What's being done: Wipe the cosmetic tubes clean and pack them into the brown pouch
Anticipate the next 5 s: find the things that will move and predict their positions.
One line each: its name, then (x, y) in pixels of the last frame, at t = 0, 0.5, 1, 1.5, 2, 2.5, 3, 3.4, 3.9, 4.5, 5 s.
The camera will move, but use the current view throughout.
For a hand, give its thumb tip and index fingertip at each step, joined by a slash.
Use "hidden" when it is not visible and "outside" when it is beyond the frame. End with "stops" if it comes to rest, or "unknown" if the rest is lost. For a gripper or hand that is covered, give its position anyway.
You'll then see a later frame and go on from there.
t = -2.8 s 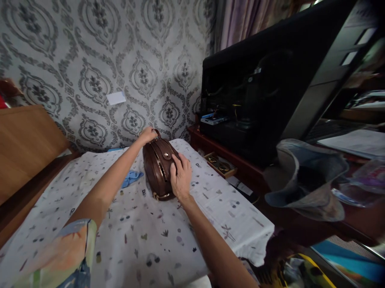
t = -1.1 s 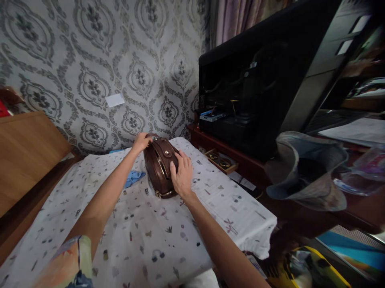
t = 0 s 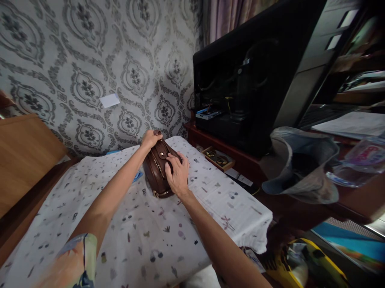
left hand: (162, 136)/(158, 139) (168, 141)/(161, 143) (168, 143)/(162, 145) (171, 145)/(166, 149) (152, 142)/(150, 145) (151, 144)/(148, 147) (154, 155)/(152, 158) (161, 154)/(160, 149) (173, 158)/(175, 159) (167, 155)/(167, 155) (176, 165)/(178, 165)
right hand: (168, 164)/(164, 159) (167, 164)/(166, 156) (166, 165)/(167, 156) (166, 164)/(166, 156) (165, 165)/(166, 155) (160, 168)/(165, 156) (160, 168)/(165, 156) (172, 165)/(176, 154) (171, 166)/(179, 154) stops

